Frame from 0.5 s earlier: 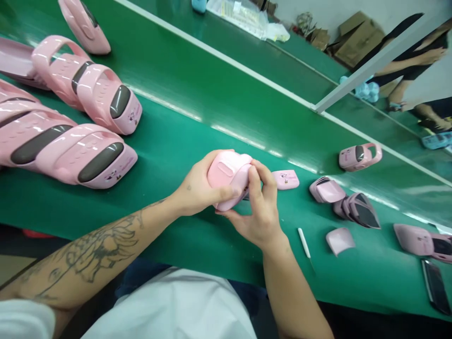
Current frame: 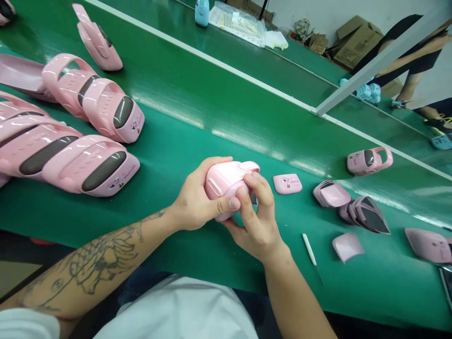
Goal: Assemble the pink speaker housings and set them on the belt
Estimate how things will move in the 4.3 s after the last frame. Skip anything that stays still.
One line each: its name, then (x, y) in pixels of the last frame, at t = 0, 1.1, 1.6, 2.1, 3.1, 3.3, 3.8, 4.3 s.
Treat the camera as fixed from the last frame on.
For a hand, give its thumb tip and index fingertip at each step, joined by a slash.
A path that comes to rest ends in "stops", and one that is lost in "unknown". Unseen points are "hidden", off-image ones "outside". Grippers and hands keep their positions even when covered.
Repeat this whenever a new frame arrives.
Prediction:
pink speaker with handle: (230, 186) hidden hidden hidden hidden hidden (289, 117) (354, 160)
pink speaker with handle: (98, 40) (98, 40) (98, 40) (98, 40) (98, 40) (98, 40) (147, 57) (155, 54)
left hand: (242, 201)/(231, 161) (229, 187)/(242, 152) unknown
right hand: (220, 212)/(239, 184) (254, 204)/(249, 173) (228, 205)/(243, 166) (300, 200)/(242, 173) (210, 197)/(245, 149) (229, 182)/(247, 148) (276, 130)/(291, 128) (259, 181)/(261, 186)

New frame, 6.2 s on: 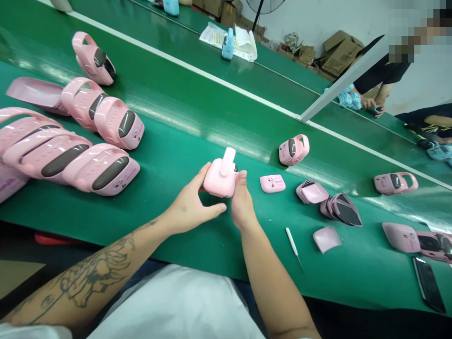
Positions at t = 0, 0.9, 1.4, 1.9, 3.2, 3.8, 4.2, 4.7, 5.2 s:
pink speaker with handle: (221, 175) (209, 197) (208, 204) (203, 209) (203, 214) (204, 200) (213, 211) (214, 210) (207, 200)
pink speaker cover with black lining: hidden (222, 203) (224, 208) (222, 211) (221, 218) (211, 203) (216, 223) (214, 223) (208, 215)
left hand: (228, 203)/(219, 165) (222, 200)/(217, 178) (224, 205)/(217, 184) (222, 207)/(216, 188) (224, 216)/(211, 187) (195, 203)/(200, 174) (211, 220)/(211, 188) (207, 207)/(212, 188) (175, 168)/(200, 182)

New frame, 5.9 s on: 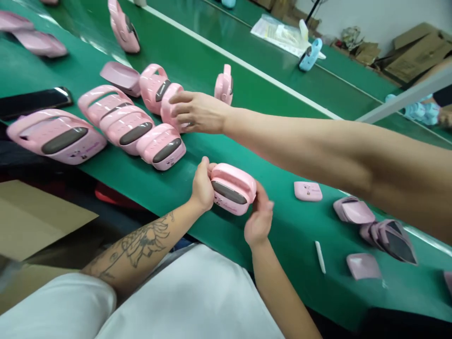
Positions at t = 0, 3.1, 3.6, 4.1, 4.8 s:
pink speaker with handle: (232, 188) (330, 153) stops
stack of pink speaker covers: hidden hidden (96, 3) (270, 200) (257, 197)
right hand: (265, 202)/(249, 182) (271, 177)/(279, 166) (230, 172)/(231, 162) (264, 193)/(267, 184) (271, 188)/(272, 177)

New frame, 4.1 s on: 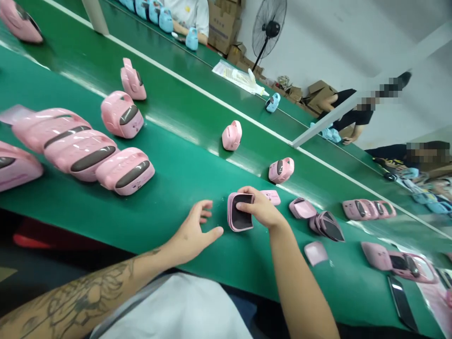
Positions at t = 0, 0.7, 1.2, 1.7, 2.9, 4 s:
pink speaker with handle: (232, 136) (232, 136) (232, 136) (232, 136) (246, 163) (232, 174)
stack of pink speaker covers: (240, 212) (230, 211) (239, 210) (241, 206) stops
pink speaker cover with black lining: hidden hidden (235, 205) (257, 210) (268, 186) hidden
left hand: (223, 225)/(213, 205) (220, 203)/(218, 201) (221, 200)/(218, 197) (256, 187)/(257, 189) (249, 162)/(248, 150) (240, 197)/(231, 154)
right hand: (233, 207)/(236, 197) (240, 201)/(240, 191) (256, 210)/(253, 203) (283, 194)/(256, 184) (279, 188)/(268, 175) unknown

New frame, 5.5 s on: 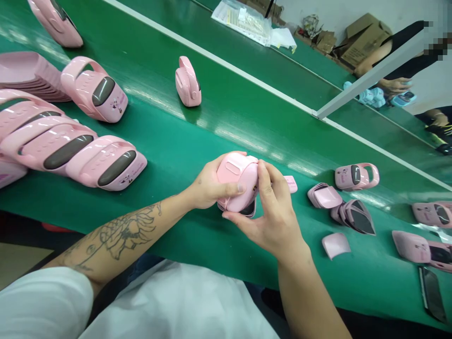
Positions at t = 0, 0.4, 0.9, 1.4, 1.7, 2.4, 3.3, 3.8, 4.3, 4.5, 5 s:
pink speaker with handle: (236, 180) (238, 183) (237, 184) (235, 180) (234, 183) (233, 183) (231, 183) (233, 189) (236, 191) (235, 194) (232, 171)
pink speaker cover with black lining: (245, 188) (247, 191) (246, 192) (244, 190) (243, 192) (243, 189) (241, 192) (241, 198) (243, 203) (242, 204) (235, 181)
left hand: (244, 191)/(244, 156) (246, 191)/(244, 157) (246, 195)/(245, 158) (248, 180)/(247, 165) (250, 179)/(249, 167) (251, 178)/(248, 167) (249, 187)/(241, 158) (248, 197)/(245, 161) (249, 209)/(246, 163) (250, 210)/(248, 165) (219, 185)/(231, 129)
right hand: (223, 214)/(260, 161) (225, 212)/(259, 164) (224, 216)/(260, 164) (224, 216)/(258, 158) (224, 216)/(254, 158) (225, 217)/(251, 156) (223, 217)/(255, 167) (224, 220)/(254, 174) (227, 222)/(256, 178) (228, 224)/(254, 179) (270, 201)/(244, 173)

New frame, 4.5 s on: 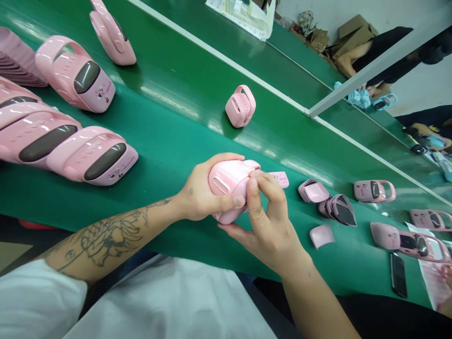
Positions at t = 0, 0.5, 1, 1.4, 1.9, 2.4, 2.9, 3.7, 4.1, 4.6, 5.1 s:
pink speaker with handle: (232, 187) (227, 165) (237, 199) (241, 204) (242, 208) (243, 218) (229, 218) (211, 244) (210, 243) (212, 243) (213, 239)
pink speaker cover with black lining: (238, 198) (232, 175) (232, 218) (234, 224) (229, 225) (225, 226) (212, 228) (201, 256) (200, 256) (201, 255) (203, 251)
left hand: (246, 203)/(244, 160) (216, 178)/(228, 123) (233, 218)/(239, 176) (236, 223)/(232, 173) (232, 221)/(227, 172) (233, 235)/(229, 184) (228, 237)/(228, 193) (200, 262)/(210, 228) (202, 263)/(210, 232) (206, 273)/(217, 214) (210, 268)/(216, 216)
right hand: (223, 217)/(251, 173) (265, 195)/(240, 168) (243, 224)/(246, 183) (251, 226)/(250, 187) (254, 228)/(251, 191) (274, 233)/(253, 203) (242, 255)/(265, 207) (202, 271)/(224, 239) (200, 269)/(225, 243) (206, 270)/(229, 242) (207, 264)/(229, 241)

